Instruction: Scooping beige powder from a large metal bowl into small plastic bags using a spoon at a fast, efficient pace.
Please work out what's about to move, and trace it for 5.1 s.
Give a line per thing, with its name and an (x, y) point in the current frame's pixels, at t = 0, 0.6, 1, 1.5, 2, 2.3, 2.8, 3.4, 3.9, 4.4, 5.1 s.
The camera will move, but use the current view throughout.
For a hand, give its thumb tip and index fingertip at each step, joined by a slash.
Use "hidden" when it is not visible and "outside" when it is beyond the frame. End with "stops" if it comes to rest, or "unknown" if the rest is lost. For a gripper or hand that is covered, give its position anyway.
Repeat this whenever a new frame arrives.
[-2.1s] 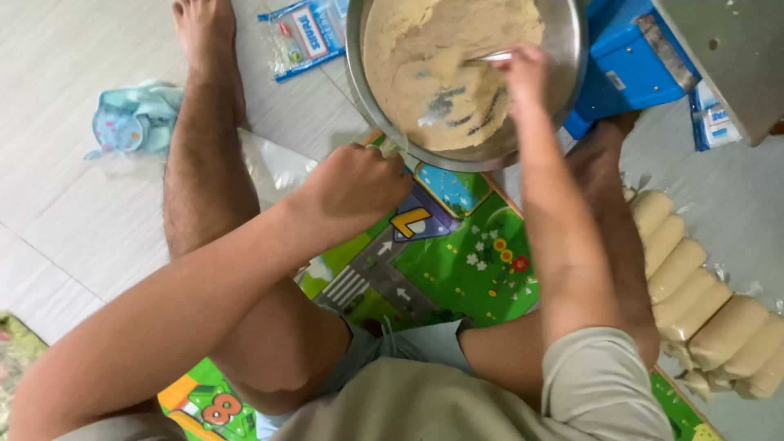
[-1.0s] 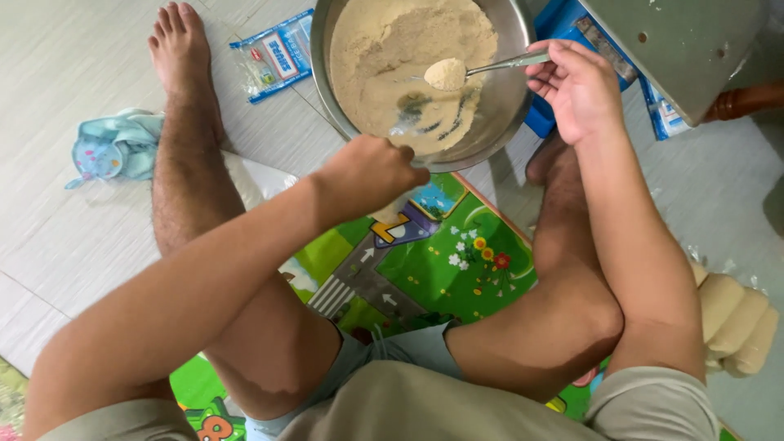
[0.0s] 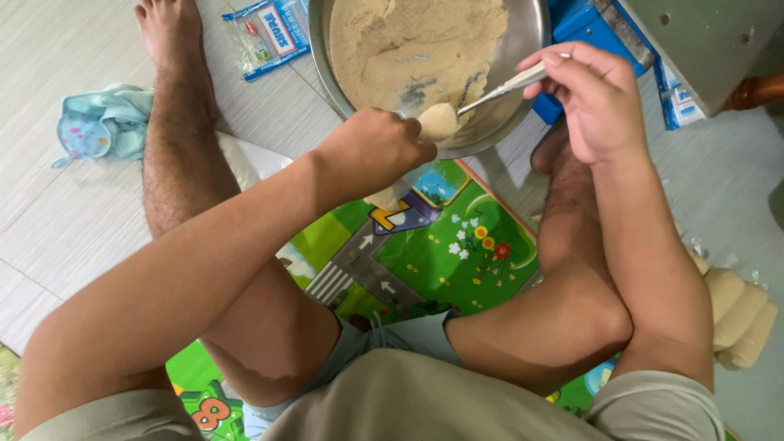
metal spoon: (488, 98) (455, 126) (495, 25) (425, 49) (451, 48) (490, 32) (512, 47) (493, 83) (482, 94) (445, 134) (502, 39)
small clear plastic bag of powder: (386, 194) (393, 195) (404, 184) (413, 176) (401, 203) (401, 196) (409, 186) (398, 186) (396, 186) (407, 185) (413, 184)
left hand: (403, 150)/(412, 151) (408, 152)/(414, 156) (400, 160)/(410, 157) (405, 165)/(410, 159) (411, 165)/(411, 177) (405, 164)/(416, 159) (414, 156)/(410, 151) (404, 148)/(414, 149) (409, 144)/(417, 142) (415, 143)/(415, 155) (410, 161)/(421, 156)
right hand: (555, 64)/(534, 63) (493, 118)/(478, 113) (553, 11)/(542, 1) (447, 43)/(441, 35) (504, 35)/(490, 34) (560, 21)/(541, 18) (595, 20)/(572, 23) (575, 37)/(557, 37) (549, 44)/(526, 48) (476, 124)/(455, 122) (544, 25)/(532, 29)

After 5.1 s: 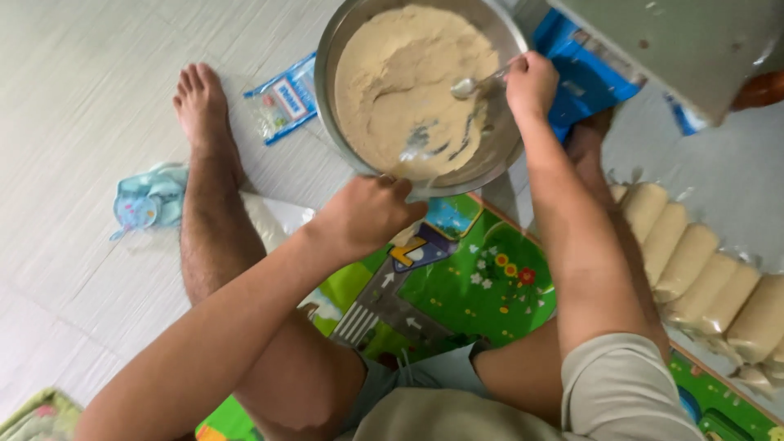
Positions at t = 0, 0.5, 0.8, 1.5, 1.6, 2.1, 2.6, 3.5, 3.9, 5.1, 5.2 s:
metal spoon: (485, 80) (420, 98) (434, 97) (468, 103) (470, 104) (462, 130) (449, 151) (462, 157) (451, 175) stops
small clear plastic bag of powder: (405, 230) (410, 228) (396, 240) (395, 239) (395, 237) (392, 238) (391, 240) (403, 245) stops
left hand: (400, 210)/(411, 204) (404, 209)/(414, 204) (396, 214)/(407, 208) (393, 209)/(397, 205) (392, 208)/(399, 204) (396, 205)/(400, 204) (399, 202)/(400, 205) (401, 208)/(411, 222) (412, 211)/(417, 220) (414, 215)/(411, 226) (414, 213)/(411, 224)
right hand: (523, 62)/(512, 66) (445, 90)/(437, 84) (479, 74)/(468, 71) (536, 69)/(516, 71) (541, 67)/(523, 69) (525, 81)/(507, 84) (487, 110)/(470, 114) (513, 98)/(491, 107) (485, 130)/(471, 140) (476, 135)/(470, 153) (479, 135)/(473, 150)

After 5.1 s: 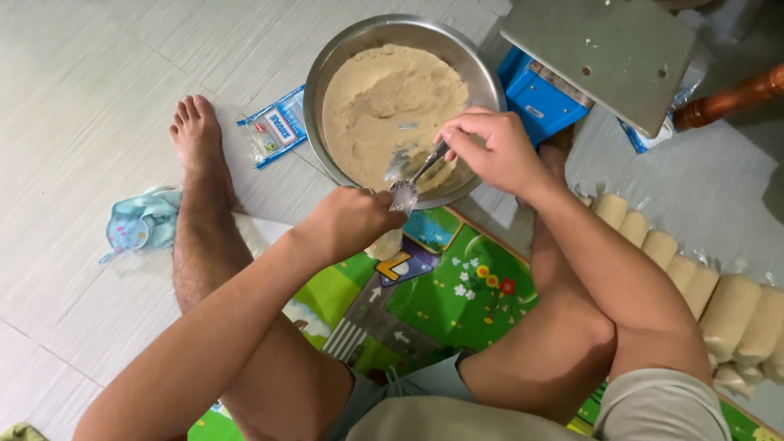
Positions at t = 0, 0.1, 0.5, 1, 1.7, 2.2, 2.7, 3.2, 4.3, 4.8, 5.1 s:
metal spoon: (421, 172) (422, 172) (420, 199) (426, 199) (431, 190) (442, 155) (455, 120) (428, 129) (437, 107) (443, 109) (440, 118)
small clear plastic bag of powder: (387, 239) (388, 240) (415, 228) (400, 249) (392, 251) (390, 250) (388, 252) (390, 250) (377, 244) stops
left hand: (393, 215)/(390, 225) (392, 213)/(390, 223) (393, 239)/(389, 247) (387, 229)/(384, 239) (398, 220)/(386, 226) (391, 223)/(382, 227) (395, 224)/(383, 228) (392, 220)/(380, 229) (375, 215)/(369, 225) (380, 220)/(378, 213) (378, 218)/(403, 208)
right hand: (444, 137)/(439, 153) (446, 137)/(442, 151) (422, 183)/(418, 193) (435, 176)/(434, 187) (446, 160)/(443, 175) (478, 100)/(465, 106) (499, 110)/(487, 104) (450, 120)/(445, 125) (491, 80)/(473, 87) (502, 74)/(483, 83) (498, 77)/(478, 89)

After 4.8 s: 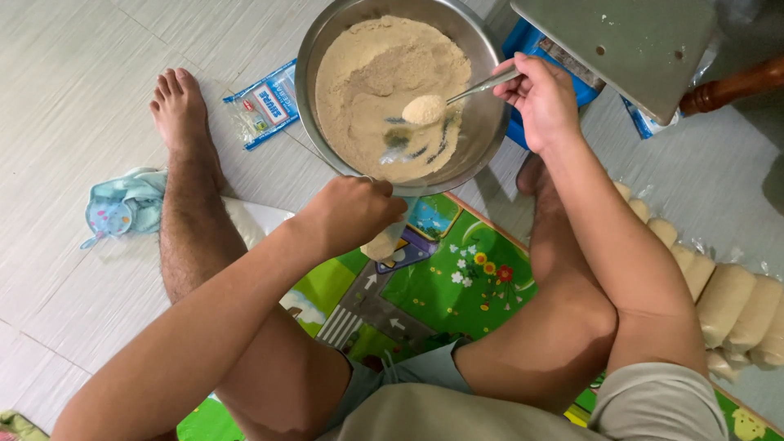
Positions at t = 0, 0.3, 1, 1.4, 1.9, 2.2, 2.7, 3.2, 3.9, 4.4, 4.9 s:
metal spoon: (458, 97) (455, 107) (449, 141) (444, 150) (404, 191) (434, 156) (431, 111) (409, 118) (434, 103) (430, 127) (422, 145)
small clear plastic bag of powder: (385, 239) (384, 241) (384, 239) (383, 240) (389, 236) (388, 238) (401, 209) (397, 222) (369, 237) stops
left hand: (391, 217)/(388, 209) (388, 214)/(415, 203) (378, 211)/(404, 208) (383, 212)/(405, 208) (388, 204)/(398, 214) (388, 205)/(396, 218) (397, 231)/(395, 243) (388, 207)/(390, 216) (377, 194)/(380, 206) (371, 203)/(381, 200) (385, 195)/(382, 208)
right hand: (524, 59)/(502, 69) (520, 63)/(498, 75) (500, 86)/(481, 101) (484, 98)/(467, 110) (419, 183)/(411, 190) (472, 98)/(457, 106) (454, 90)/(447, 93) (435, 105)/(425, 108) (490, 68)/(474, 73) (487, 78)/(470, 87) (457, 96)/(444, 105)

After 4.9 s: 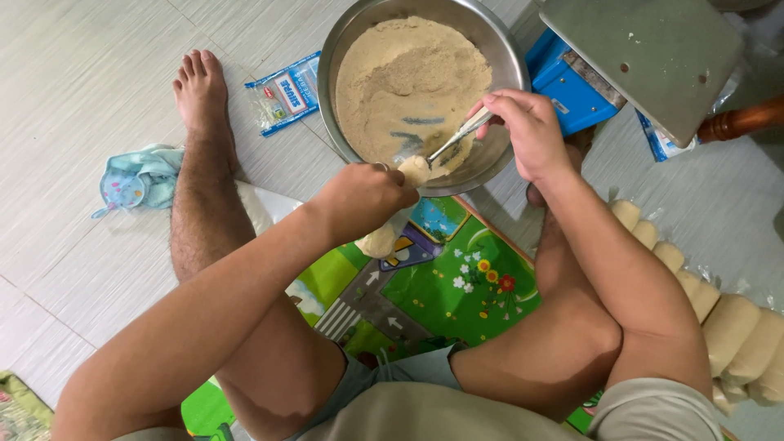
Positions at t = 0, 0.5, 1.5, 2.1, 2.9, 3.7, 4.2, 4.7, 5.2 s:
metal spoon: (446, 146) (409, 182) (411, 104) (457, 103) (472, 103) (456, 143) (436, 164) (435, 187) (455, 154)
small clear plastic bag of powder: (381, 235) (381, 234) (388, 232) (389, 234) (390, 240) (388, 231) (385, 233) (393, 242) (398, 234)
right hand: (487, 100)/(472, 108) (427, 181)/(411, 185) (435, 95)/(425, 96) (513, 82)/(498, 84) (536, 79)/(517, 81) (507, 98)/(490, 108) (463, 130)/(448, 138) (453, 171)/(446, 179) (502, 107)/(487, 109)

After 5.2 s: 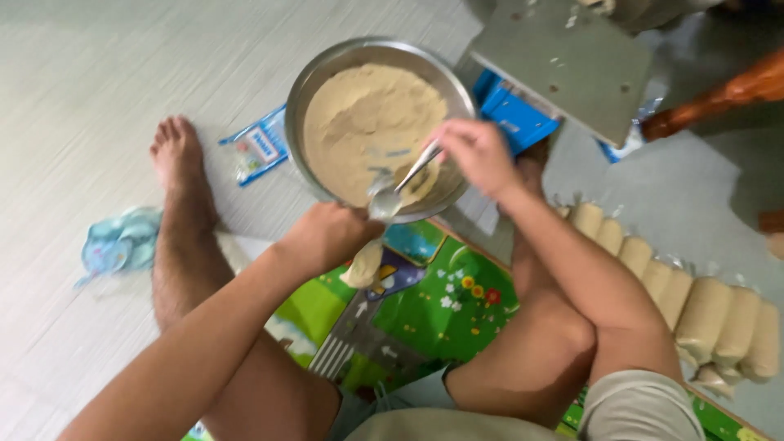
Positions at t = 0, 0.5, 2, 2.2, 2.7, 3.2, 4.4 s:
metal spoon: (405, 180) (409, 131) (420, 146) (418, 156) (402, 176) (381, 218) (386, 223)
small clear plastic bag of powder: (365, 261) (359, 260) (351, 256) (351, 254) (350, 256) (361, 266) (380, 286)
left hand: (370, 229)/(366, 235) (365, 229)/(367, 240) (349, 226)/(360, 221) (350, 225)/(363, 218) (360, 217)/(364, 224) (367, 237)/(369, 245) (381, 264)/(378, 270)
right hand: (440, 134)/(428, 137) (433, 112)/(429, 113) (471, 110)/(457, 118) (470, 115)/(456, 124) (432, 133)/(420, 138) (392, 221)/(386, 224) (401, 213)/(391, 214)

